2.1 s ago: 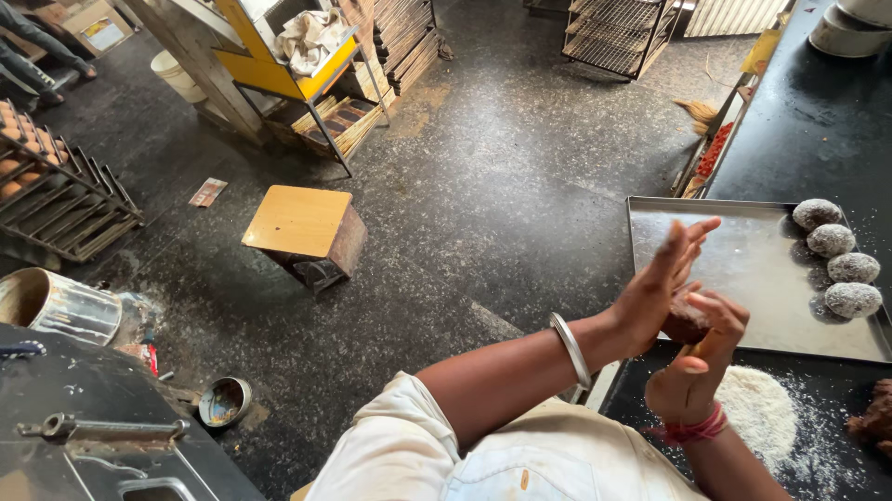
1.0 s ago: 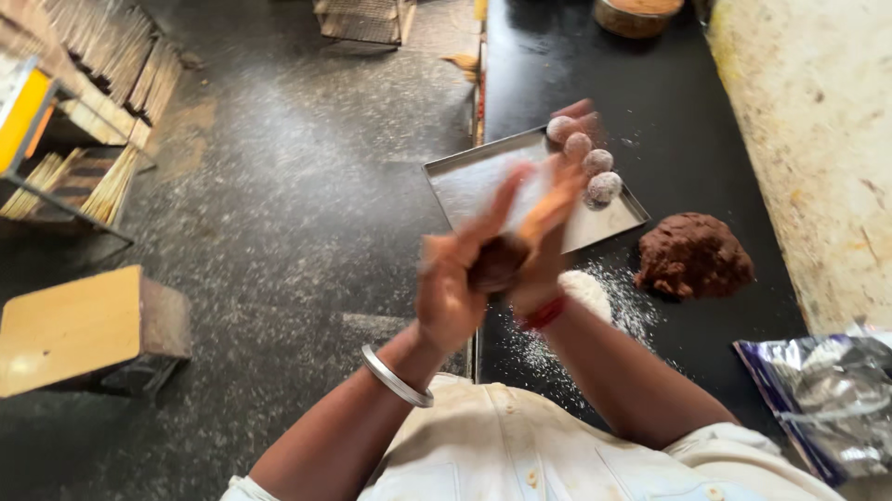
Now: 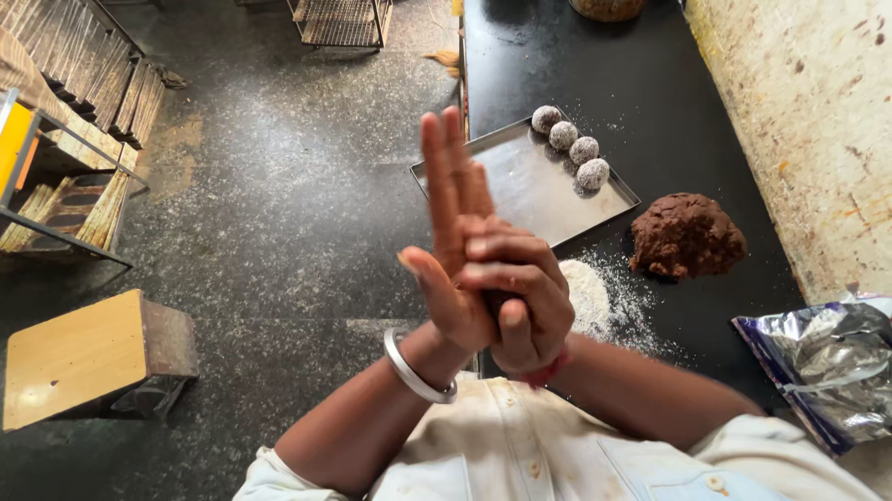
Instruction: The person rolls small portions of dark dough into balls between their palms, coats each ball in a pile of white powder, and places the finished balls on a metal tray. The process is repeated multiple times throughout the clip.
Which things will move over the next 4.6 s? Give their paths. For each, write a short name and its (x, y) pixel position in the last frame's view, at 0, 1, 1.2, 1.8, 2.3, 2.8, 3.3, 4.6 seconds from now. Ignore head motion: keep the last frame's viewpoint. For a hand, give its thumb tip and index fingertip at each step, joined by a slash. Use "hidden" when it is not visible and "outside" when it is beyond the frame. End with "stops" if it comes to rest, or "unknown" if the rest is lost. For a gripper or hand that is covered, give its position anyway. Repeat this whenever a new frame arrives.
dough ball (first, later powder-coated): (499, 295) (520, 270) (542, 286) (524, 285) (548, 213) (583, 277) (592, 290) (598, 288)
left hand: (404, 280)/(432, 154) (478, 270)/(506, 161) (482, 267)/(530, 179) (480, 343)/(512, 173) (407, 319)/(416, 195) (392, 294)/(371, 268) (411, 278)/(405, 255) (401, 297)/(396, 275)
right hand: (530, 306)/(495, 276) (560, 241)/(578, 159) (611, 286)/(671, 148) (565, 325)/(579, 210) (617, 163)/(542, 151) (589, 256)/(579, 259) (590, 305)/(593, 276) (612, 291)/(605, 278)

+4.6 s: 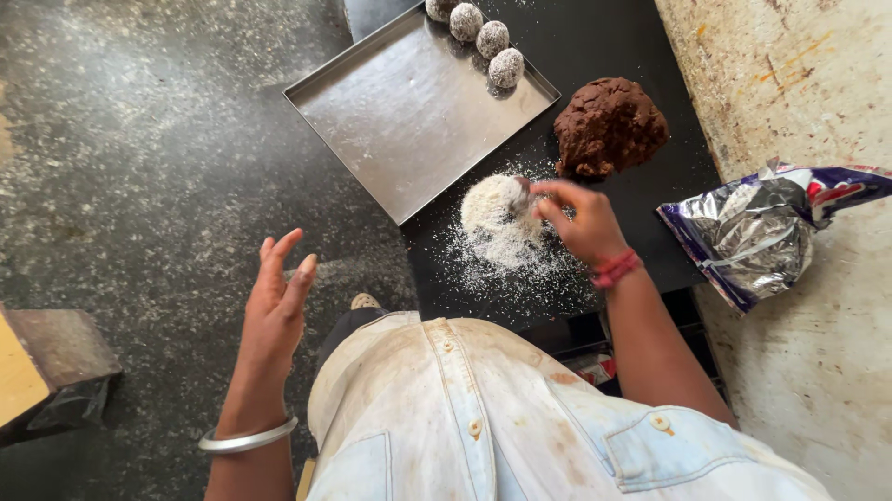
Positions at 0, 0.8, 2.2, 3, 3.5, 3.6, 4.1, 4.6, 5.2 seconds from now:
dough ball (first, later powder-coated): (527, 203) (528, 214) hidden (545, 232) (563, 238) (591, 216) (564, 191) (537, 67) (533, 74)
left hand: (308, 262)/(300, 233) (288, 252)/(281, 223) (348, 246)/(335, 201) (405, 256)/(399, 199) (299, 260)/(281, 227) (303, 247)/(285, 213) (298, 247)/(284, 226) (281, 253)/(274, 237) (289, 231)/(284, 219)
right hand: (541, 205)/(533, 192) (569, 210)/(567, 215) (510, 198)/(516, 167) (546, 214)/(544, 213) (550, 248)/(555, 217) (577, 229)/(585, 195) (552, 209)/(560, 171) (531, 87)/(548, 43) (396, 55)/(402, 23)

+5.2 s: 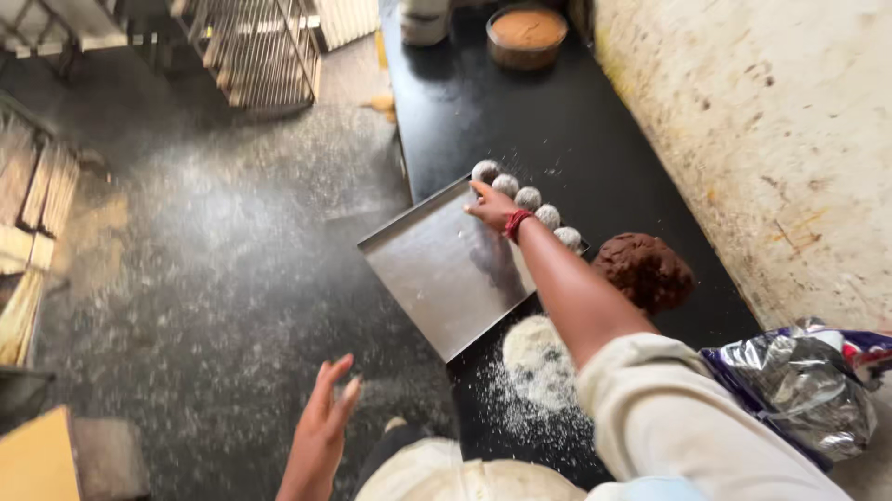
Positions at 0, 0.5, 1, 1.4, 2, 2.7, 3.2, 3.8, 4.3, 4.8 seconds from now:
dark brown dough ball: hidden hidden hidden hidden hidden (683, 337) (663, 332) (657, 324) (662, 339) (686, 331)
left hand: (351, 377)/(346, 358) (322, 409)/(319, 387) (378, 363)/(373, 321) (369, 405)/(360, 371) (369, 413)/(363, 380) (371, 414)/(377, 392) (372, 409)/(385, 403) (374, 419)/(386, 411) (410, 419)/(420, 407) (420, 417)/(427, 397)
right hand: (460, 203)/(467, 175) (520, 388)/(517, 356) unknown

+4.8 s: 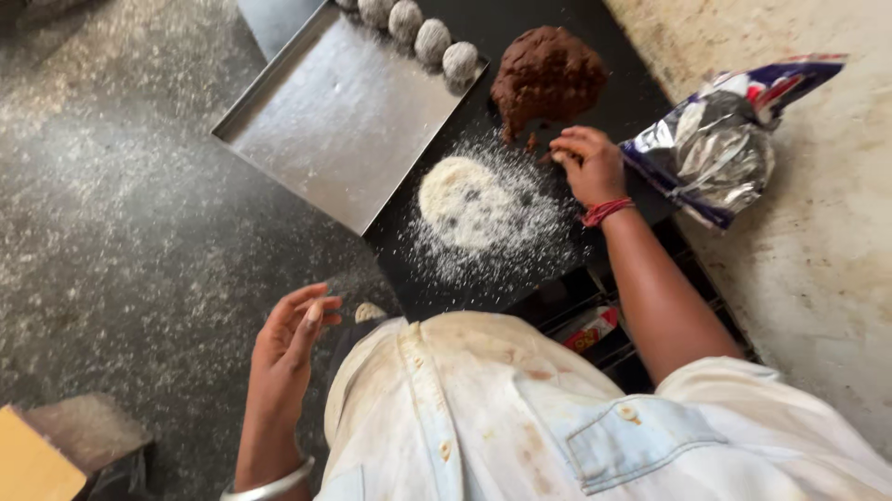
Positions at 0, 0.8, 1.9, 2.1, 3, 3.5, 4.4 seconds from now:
dark brown dough ball: (566, 153) (559, 165) hidden hidden hidden (343, 218) (388, 227)
left hand: (319, 309)/(327, 292) (308, 323)/(316, 307) (306, 324)/(312, 306) (303, 326)/(309, 306) (411, 246)/(409, 212) (242, 202)/(314, 159) (326, 240)/(367, 168)
right hand: (567, 148)/(564, 142) (535, 172)/(534, 162) (525, 162)/(522, 157) (530, 157)/(527, 151) (417, 205)/(394, 196) (377, 213)/(344, 191) (396, 235)/(394, 112)

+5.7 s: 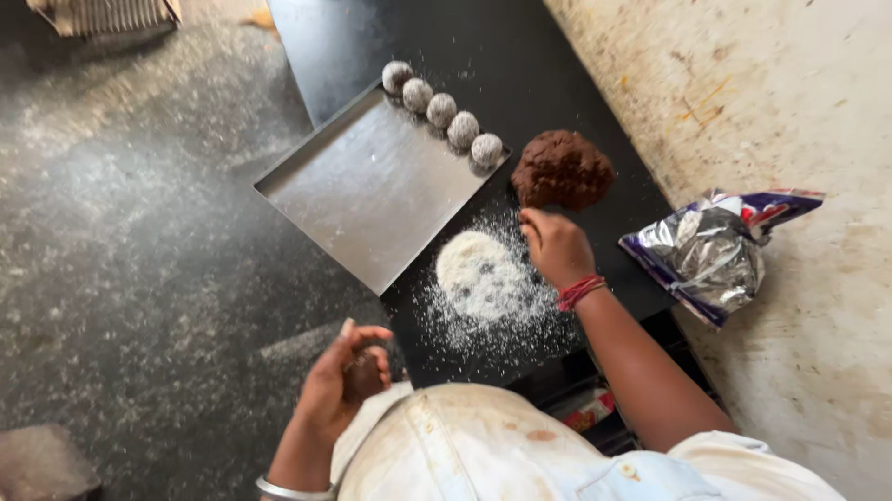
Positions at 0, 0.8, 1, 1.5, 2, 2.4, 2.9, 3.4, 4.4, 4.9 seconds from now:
dark brown dough ball: (362, 376) (319, 359) (303, 362) (329, 333) (327, 348) (328, 347) (326, 343) (329, 343) (317, 347) (341, 340)
small scrap of dark dough: hidden hidden (564, 212) (560, 206) hidden hidden hidden (585, 221) hidden hidden
left hand: (349, 322)/(383, 336) (294, 311)/(327, 319) (275, 319)/(302, 325) (305, 291)/(335, 301) (301, 308)/(331, 317) (300, 309)/(329, 317) (299, 305)/(326, 314) (304, 303)/(330, 313) (290, 308)/(318, 316) (319, 298)/(345, 309)
right hand: (520, 226)/(521, 209) (535, 216)/(529, 213) (582, 210)/(578, 198) (556, 207)/(555, 191) (556, 193)/(563, 187) (570, 192)/(573, 195) (581, 216)/(576, 209) (574, 226)/(578, 221) (586, 223)/(577, 215) (579, 226)/(569, 216)

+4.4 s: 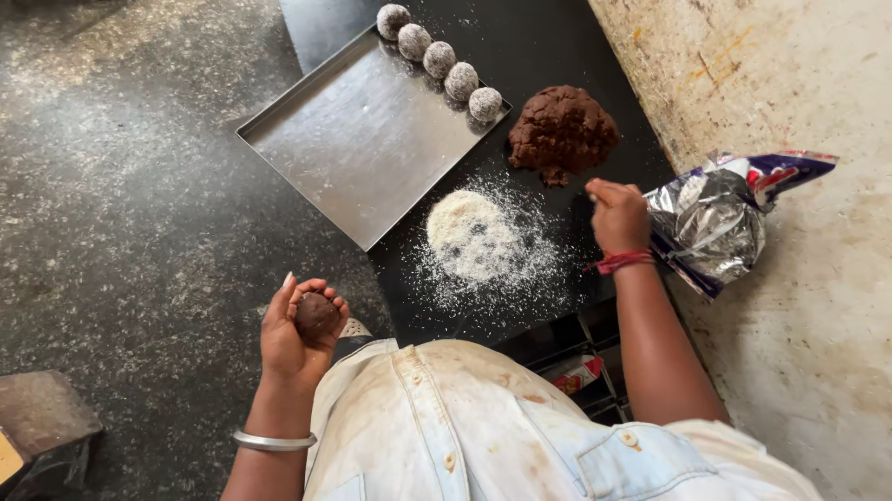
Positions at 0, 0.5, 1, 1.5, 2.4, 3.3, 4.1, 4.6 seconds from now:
dark brown dough ball: (315, 315) (339, 308) (337, 304) (329, 309) (311, 273) hidden (356, 304) (348, 294)
left hand: (287, 275)/(315, 284) (316, 266)/(343, 277) (311, 264)/(337, 275) (305, 270)/(331, 281) (238, 232)/(313, 216) (228, 292)/(310, 222) (264, 287)/(368, 226) (235, 303)/(324, 201)
right hand: (591, 194)/(582, 185) (584, 197)/(574, 186) (604, 198)/(592, 188) (603, 194)/(594, 185) (344, 308)/(324, 258) (305, 335)/(285, 281) (337, 325)/(300, 247) (364, 226)/(341, 143)

